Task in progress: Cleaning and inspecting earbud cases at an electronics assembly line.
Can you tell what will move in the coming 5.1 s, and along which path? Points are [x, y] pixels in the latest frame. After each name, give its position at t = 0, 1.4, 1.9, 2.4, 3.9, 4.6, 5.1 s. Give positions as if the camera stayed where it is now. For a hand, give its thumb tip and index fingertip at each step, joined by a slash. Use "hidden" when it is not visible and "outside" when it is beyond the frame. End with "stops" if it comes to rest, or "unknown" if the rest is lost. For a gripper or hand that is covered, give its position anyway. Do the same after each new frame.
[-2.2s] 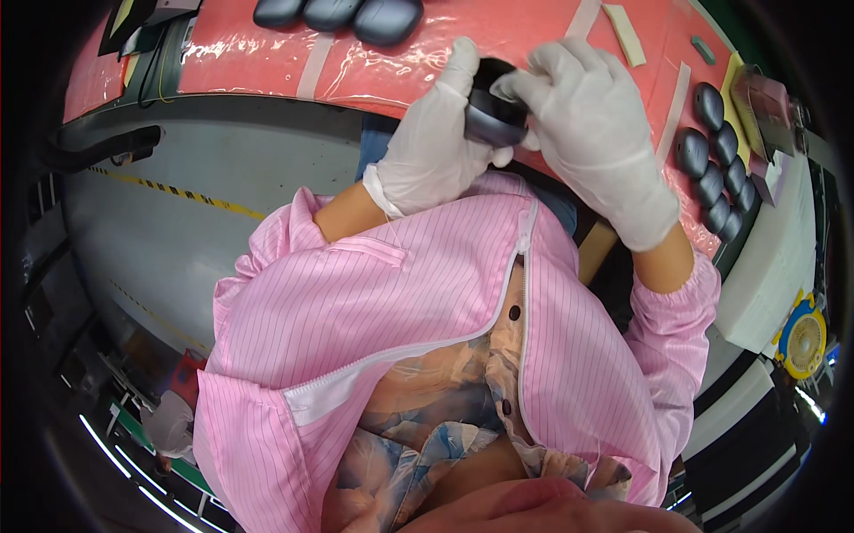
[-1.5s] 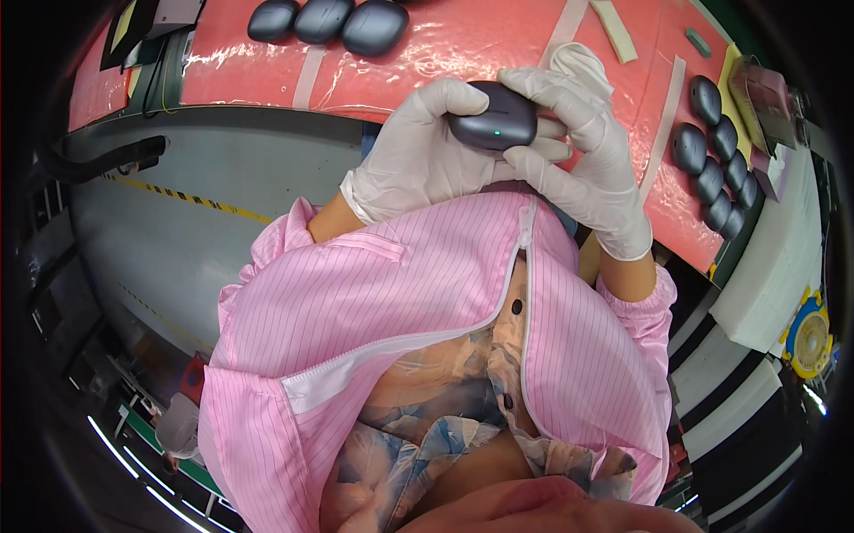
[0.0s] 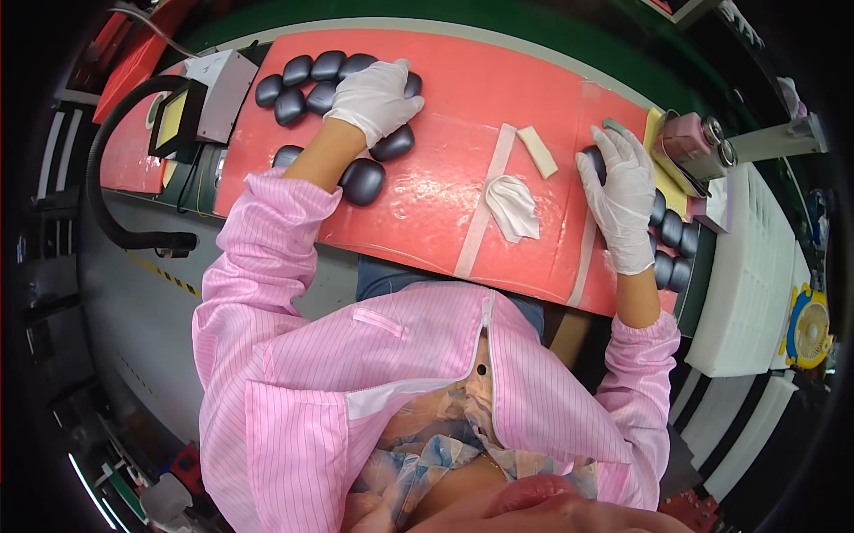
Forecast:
dark blue-gray earbud case: hidden [381, 273] [217, 246] [335, 250] [370, 264] [368, 259] [361, 261]
white cleaning cloth: [512, 208] [500, 201] [505, 201] [348, 246] [446, 252] [409, 264] [452, 282]
left hand: [412, 108]/[400, 74] [363, 287]/[422, 257] [197, 248]/[212, 231] [295, 218]/[341, 217] [347, 290]/[403, 209] [329, 282]/[399, 205] [295, 225]/[401, 215]
right hand: [587, 157]/[596, 131] [507, 197]/[513, 183] [510, 211]/[502, 193] [379, 255]/[338, 253] [442, 266]/[428, 264] [425, 275]/[404, 265] [455, 298]/[443, 295]

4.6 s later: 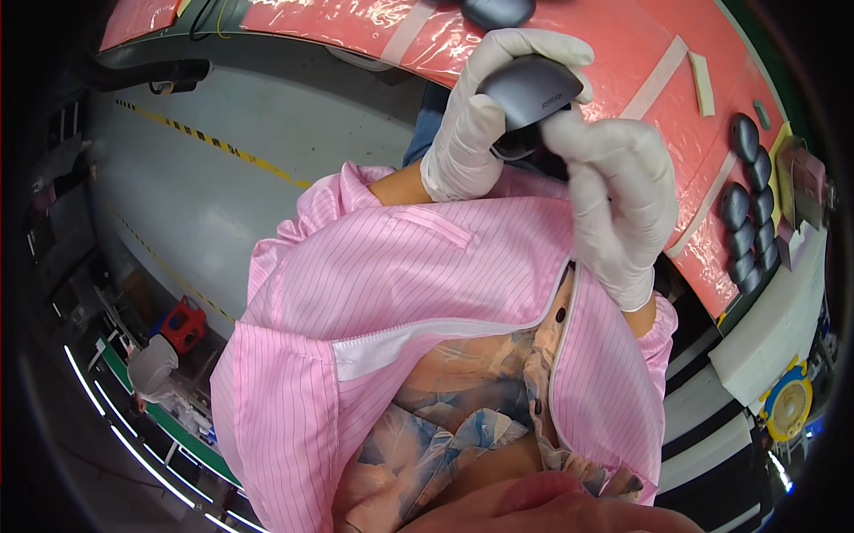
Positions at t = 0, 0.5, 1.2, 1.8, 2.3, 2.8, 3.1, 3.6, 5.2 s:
dark blue-gray earbud case: [528, 104] [505, 103] [535, 97] [553, 107] [552, 103] [564, 126] [565, 125] [593, 156] [720, 188]
dark blue-gray earbud case: outside outside outside outside outside outside outside outside [594, 162]
white cleaning cloth: [564, 135] [614, 185] [551, 129] [674, 90] [646, 99] [675, 107] stops
left hand: [476, 115]/[575, 51] [395, 19]/[583, 65] [474, 25]/[589, 67] [492, 30]/[580, 81] [509, 37]/[587, 97] [565, 91]/[614, 126] [562, 89]/[617, 122] [603, 186]/[640, 80] [609, 127]/[620, 110]
right hand: [575, 158]/[565, 133] [616, 209]/[593, 195] [584, 158]/[570, 135] [668, 104]/[652, 64] [656, 119]/[649, 95] [576, 180]/[600, 94] [578, 176]/[630, 90] [612, 180]/[633, 147] [656, 129]/[638, 101]

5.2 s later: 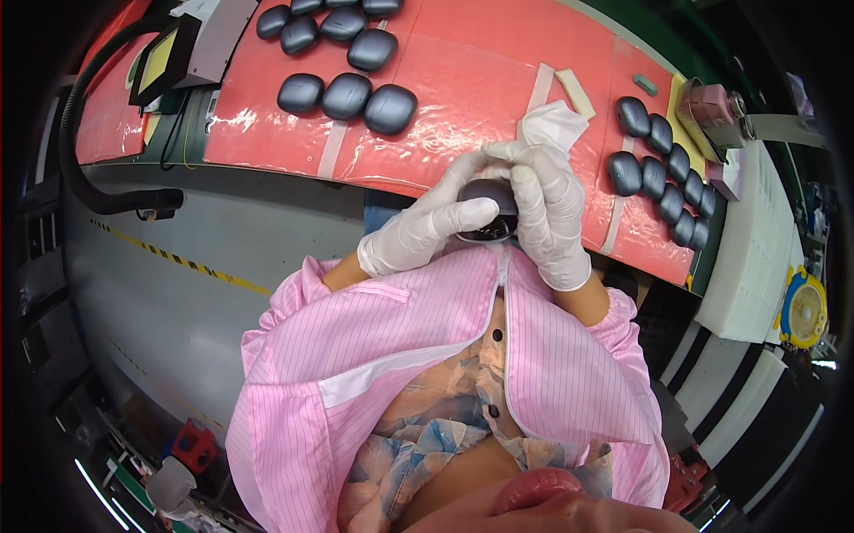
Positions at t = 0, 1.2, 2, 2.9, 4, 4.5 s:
dark blue-gray earbud case: [487, 209] [365, 193] [390, 181] [400, 183] [451, 198] [425, 167]
white cleaning cloth: [552, 127] [392, 182] [425, 176] [445, 181] [442, 163] [508, 132]
left hand: [482, 180]/[502, 158] [298, 145]/[385, 143] [361, 190]/[418, 135] [315, 190]/[429, 129] [393, 133]/[463, 151] [377, 132]/[451, 145]
right hand: [531, 160]/[513, 143] [434, 183]/[393, 178] [439, 196]/[412, 174] [464, 200]/[439, 184] [474, 173]/[448, 165] [527, 137]/[522, 114]

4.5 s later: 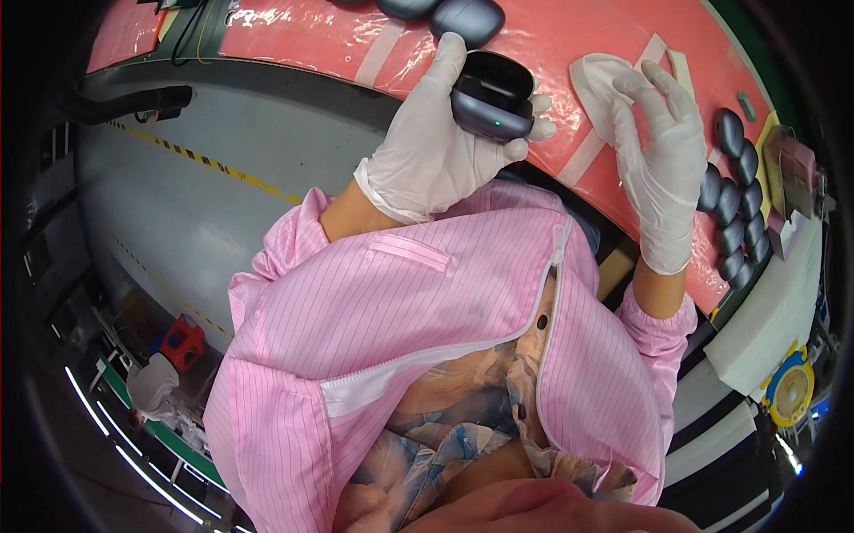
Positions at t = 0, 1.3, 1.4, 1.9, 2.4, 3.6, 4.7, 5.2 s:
dark blue-gray earbud case: [709, 187] [709, 187] [709, 187] [709, 187] [685, 189] [705, 186] stops
dark blue-gray earbud case: [492, 97] [694, 156] [737, 148] [699, 105] [709, 103] stops
dark blue-gray earbud case: hidden hidden hidden hidden hidden [464, 145] [415, 79] [490, 107]
white cleaning cloth: [603, 91] hidden hidden [627, 92] [627, 92] [603, 82] [447, 92] [548, 126]
left hand: [443, 41]/[532, 81] [630, 141]/[681, 86] [656, 135]/[700, 97] outside unknown
right hand: [621, 104]/[626, 78] [677, 167]/[708, 139] [724, 156]/[749, 140] [695, 102]/[714, 77] [722, 172]/[740, 142] [607, 86]/[618, 67] [498, 123]/[440, 101] [563, 154]/[554, 137]

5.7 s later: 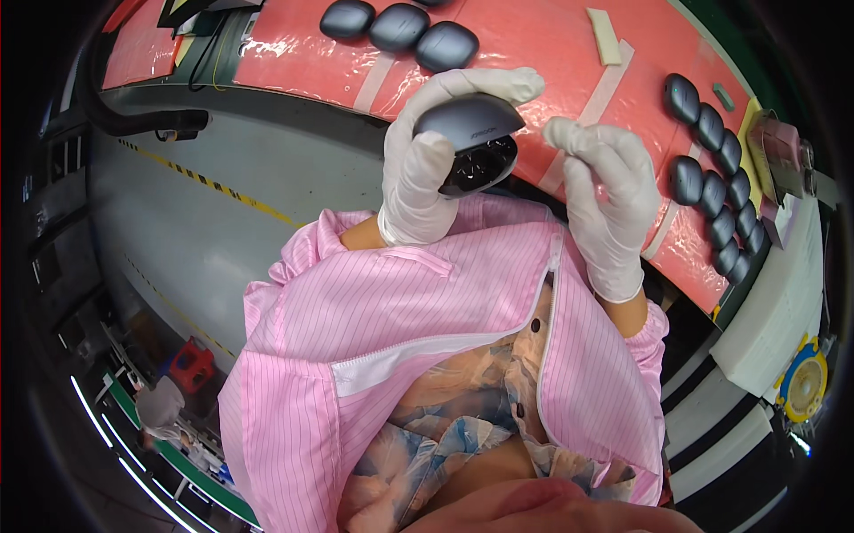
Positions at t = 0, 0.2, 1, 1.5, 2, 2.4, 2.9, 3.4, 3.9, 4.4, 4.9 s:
dark blue-gray earbud case: [470, 141] [468, 134] [471, 134] [475, 130] [467, 131] [487, 122] [494, 129] [500, 120] [492, 111] [504, 136] [516, 135]
white cleaning cloth: [562, 135] [537, 128] [484, 143] [499, 139] [558, 137] [474, 151] [575, 150] [526, 130] [507, 129] [591, 166] [587, 165]
left hand: [413, 129]/[517, 83] [431, 123]/[508, 77] [408, 102]/[509, 80] [444, 121]/[504, 82] [381, 111]/[510, 74] [432, 103]/[515, 88] [423, 92]/[533, 78] [478, 117]/[517, 78] [462, 105]/[514, 74] [419, 70]/[551, 86] [457, 89]/[561, 88]
right hand: [566, 154]/[561, 138] [545, 151]/[545, 127] [523, 157]/[502, 136] [507, 168]/[489, 138] [561, 158]/[566, 129] [486, 171]/[470, 147] [572, 172]/[570, 143] [517, 157]/[503, 128] [515, 155]/[497, 134] [597, 187]/[586, 159] [588, 184]/[585, 159]

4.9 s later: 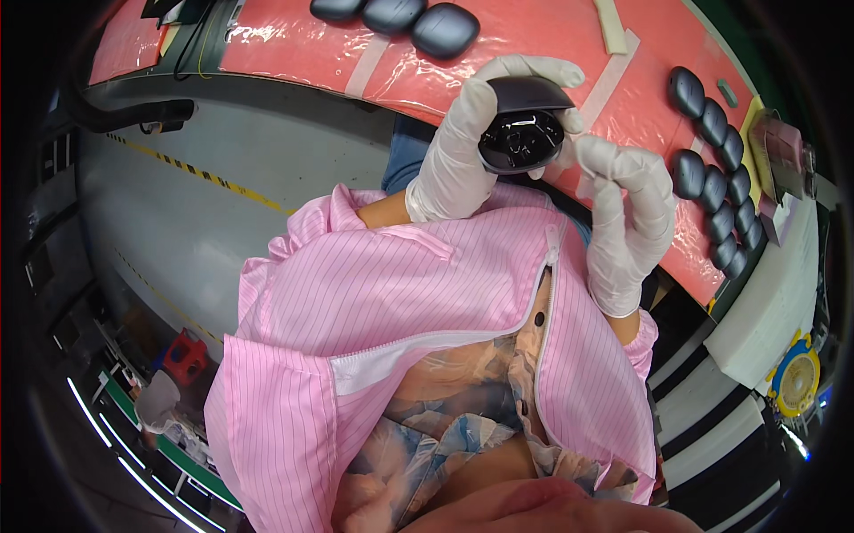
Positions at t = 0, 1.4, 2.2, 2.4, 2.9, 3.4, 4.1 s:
dark blue-gray earbud case: [523, 124] [524, 131] [523, 108] [516, 95] [503, 105] [520, 130] [511, 121]
white cleaning cloth: [592, 157] [620, 150] [544, 189] [498, 132] [588, 152] [527, 105] [585, 109]
left hand: [465, 74]/[568, 77] [457, 75]/[567, 91] [463, 51]/[553, 62] [439, 43]/[540, 60] [431, 37]/[533, 75] [483, 66]/[554, 114] [491, 78]/[549, 103]
right hand: [594, 177]/[591, 151] [621, 171]/[616, 148] [551, 190]/[536, 172] [541, 162]/[523, 142] [591, 170]/[593, 149] [559, 126]/[547, 109] [582, 162]/[599, 91]

